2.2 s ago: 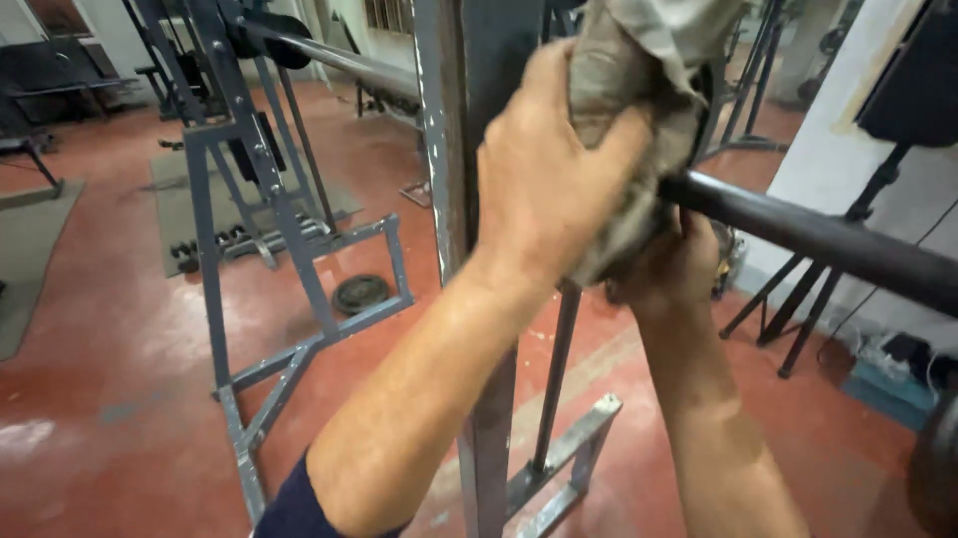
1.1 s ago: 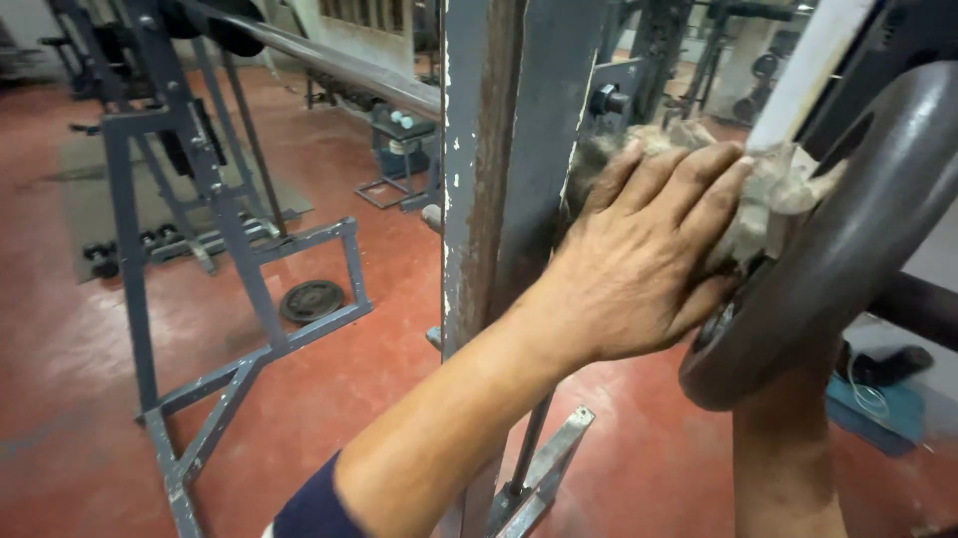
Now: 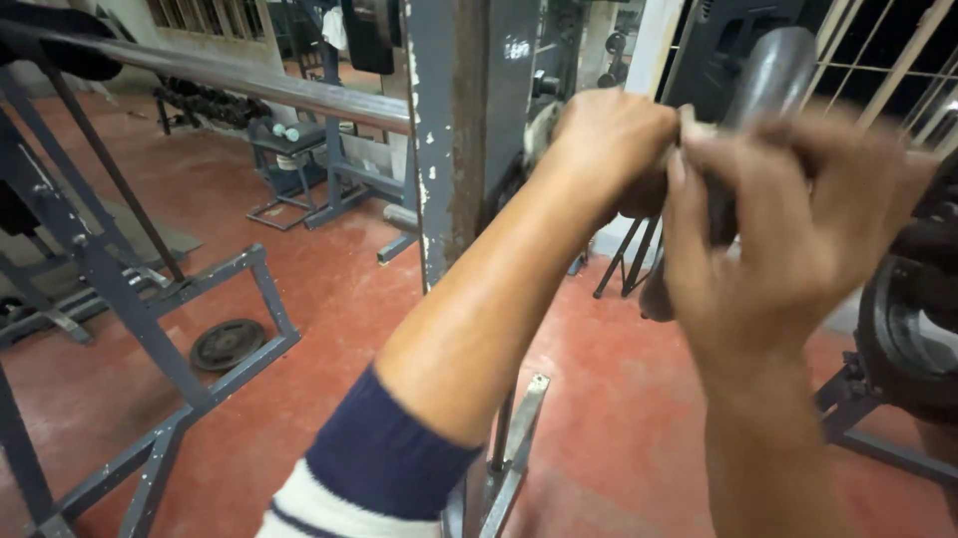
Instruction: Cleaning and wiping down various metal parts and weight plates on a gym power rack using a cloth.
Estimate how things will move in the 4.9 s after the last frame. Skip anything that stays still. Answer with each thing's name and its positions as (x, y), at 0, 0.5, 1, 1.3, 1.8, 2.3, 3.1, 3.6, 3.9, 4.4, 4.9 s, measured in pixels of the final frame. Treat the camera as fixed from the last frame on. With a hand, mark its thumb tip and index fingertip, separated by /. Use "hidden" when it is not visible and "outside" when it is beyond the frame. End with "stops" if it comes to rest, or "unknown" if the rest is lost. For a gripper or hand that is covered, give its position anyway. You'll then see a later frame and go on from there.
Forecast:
dirty beige cloth with red patch: (659, 157) (623, 161) (589, 164) (627, 217) (627, 250) (584, 243) (773, 365) (882, 219) (828, 270) outside outside
black weight plate: (741, 164) (706, 172) (698, 178) (713, 183) (712, 177) (707, 172) (760, 194) (782, 170) (748, 172) (777, 163) (777, 163)
left hand: (660, 159)/(653, 143) (652, 144)/(655, 120) (653, 158)/(653, 148) (621, 253)/(621, 193) (619, 205)/(639, 198) (630, 240)/(611, 187) (790, 478)/(821, 313) (782, 226)/(715, 143) (798, 296)/(710, 199) outside outside
right hand: (697, 179)/(711, 160) (698, 159)/(684, 134) (685, 177)/(675, 158) (683, 167)/(677, 155) (686, 180)/(675, 173) (664, 159)/(649, 154) (832, 366)/(802, 300) (813, 287)/(909, 232) (834, 372)/(849, 279) outside outside

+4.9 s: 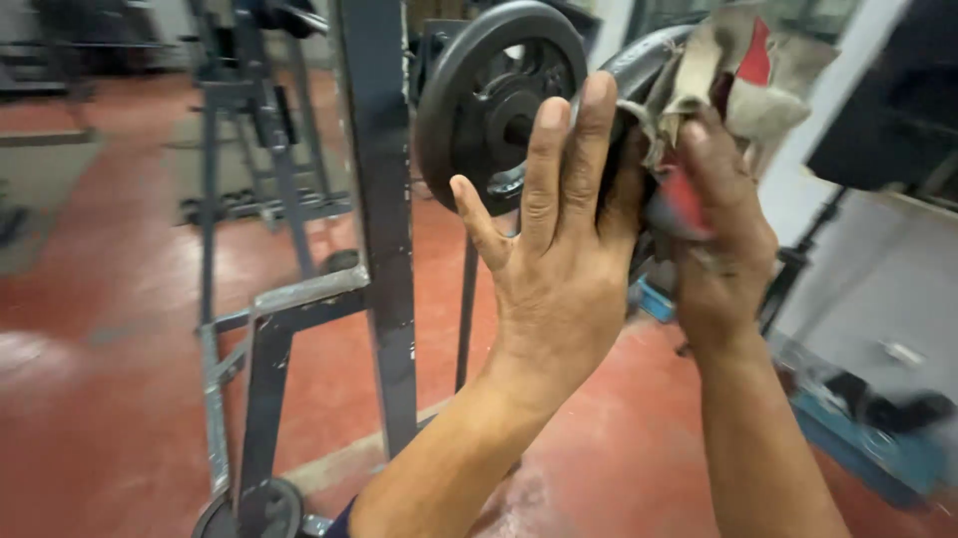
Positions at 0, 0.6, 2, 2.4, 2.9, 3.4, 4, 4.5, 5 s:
dirty beige cloth with red patch: (726, 112) (706, 127) (628, 116) (543, 138) (527, 125) (565, 158) (603, 142) (705, 152) (701, 156)
black weight plate: (651, 149) (566, 131) (484, 123) (495, 103) (485, 114) (493, 117) (486, 129) stops
left hand: (611, 194)/(633, 128) (592, 237)/(594, 113) (505, 213)/(488, 86) (482, 181)/(491, 84) (495, 207)/(483, 97) (503, 197)/(497, 98) (649, 104)/(633, 24) (685, 159)/(680, 148) (673, 174)/(658, 161)
right hand: (698, 194)/(729, 128) (600, 219)/(619, 157) (657, 109)/(637, 88) (621, 120)/(580, 135) (577, 92)/(525, 112) (633, 119)/(590, 132) (635, 147)/(597, 133) (856, 228)/(787, 249) (865, 251)/(765, 277)

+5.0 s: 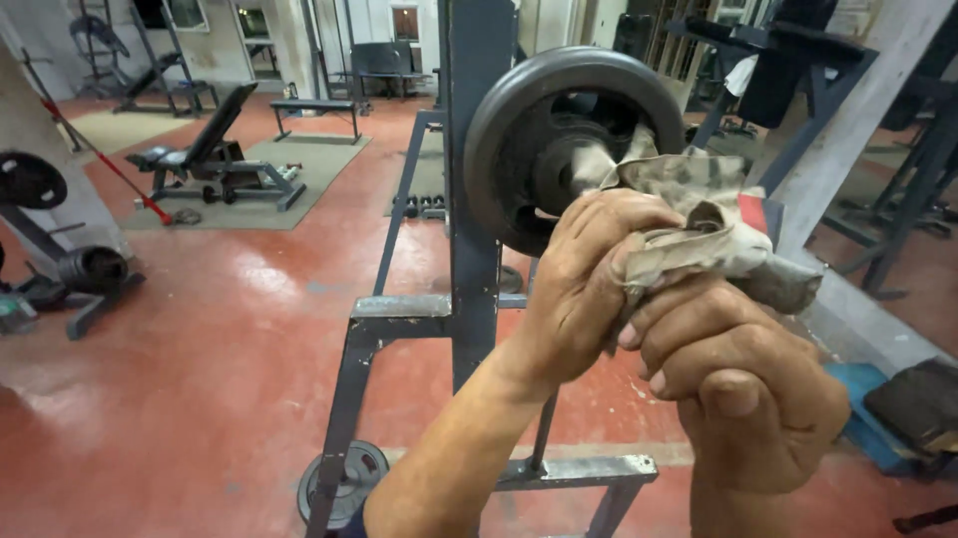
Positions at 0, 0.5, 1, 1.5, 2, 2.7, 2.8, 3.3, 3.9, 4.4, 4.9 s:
dirty beige cloth with red patch: (696, 224) (716, 263) (701, 277) (616, 251) (645, 197) (669, 250) (651, 212) (602, 247) (636, 201) (570, 219) (578, 170)
left hand: (635, 234)/(656, 220) (650, 274)/(662, 255) (644, 294)/(655, 271) (554, 306)/(574, 290) (560, 175)/(615, 184) (591, 193)/(665, 200) (588, 165)/(644, 173) (529, 233)/(609, 233) (553, 179)/(625, 171) (569, 312)/(566, 213) (609, 174)/(616, 166)
right hand: (740, 384)/(666, 380) (774, 439)/(685, 420) (776, 439)/(699, 428) (748, 408)/(679, 420) (765, 402)/(692, 411) (757, 423)/(691, 411) (771, 427)/(702, 409) (731, 426)/(672, 413) (745, 409)/(693, 389) (718, 384)/(651, 357) (639, 200)/(607, 164)

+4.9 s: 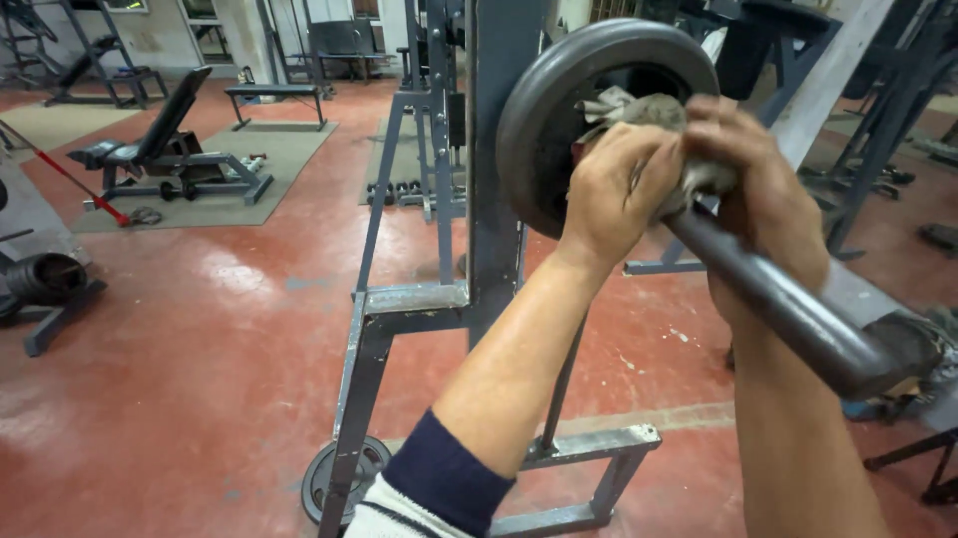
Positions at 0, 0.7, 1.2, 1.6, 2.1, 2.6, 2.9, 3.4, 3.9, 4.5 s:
dirty beige cloth with red patch: (659, 142) (640, 82) outside outside outside outside (479, 130) (485, 203) (495, 224) (485, 295)
left hand: (685, 147)/(684, 139) (633, 87)/(612, 30) (525, 16)/outside outside outside (532, 57)/(566, 12) (522, 184)/(532, 137) (518, 252)/(525, 209) (524, 267)/(528, 232) (499, 336)/(510, 310)
right hand: (752, 170)/(707, 133) (646, 85)/(656, 60) (585, 91)/(587, 51) (583, 81)/(583, 53) (583, 50)/(586, 32) (588, 59)/(587, 41) (594, 58)/(591, 36) (598, 60)/(595, 52) (614, 87)/(597, 58) (523, 295)/(562, 257)

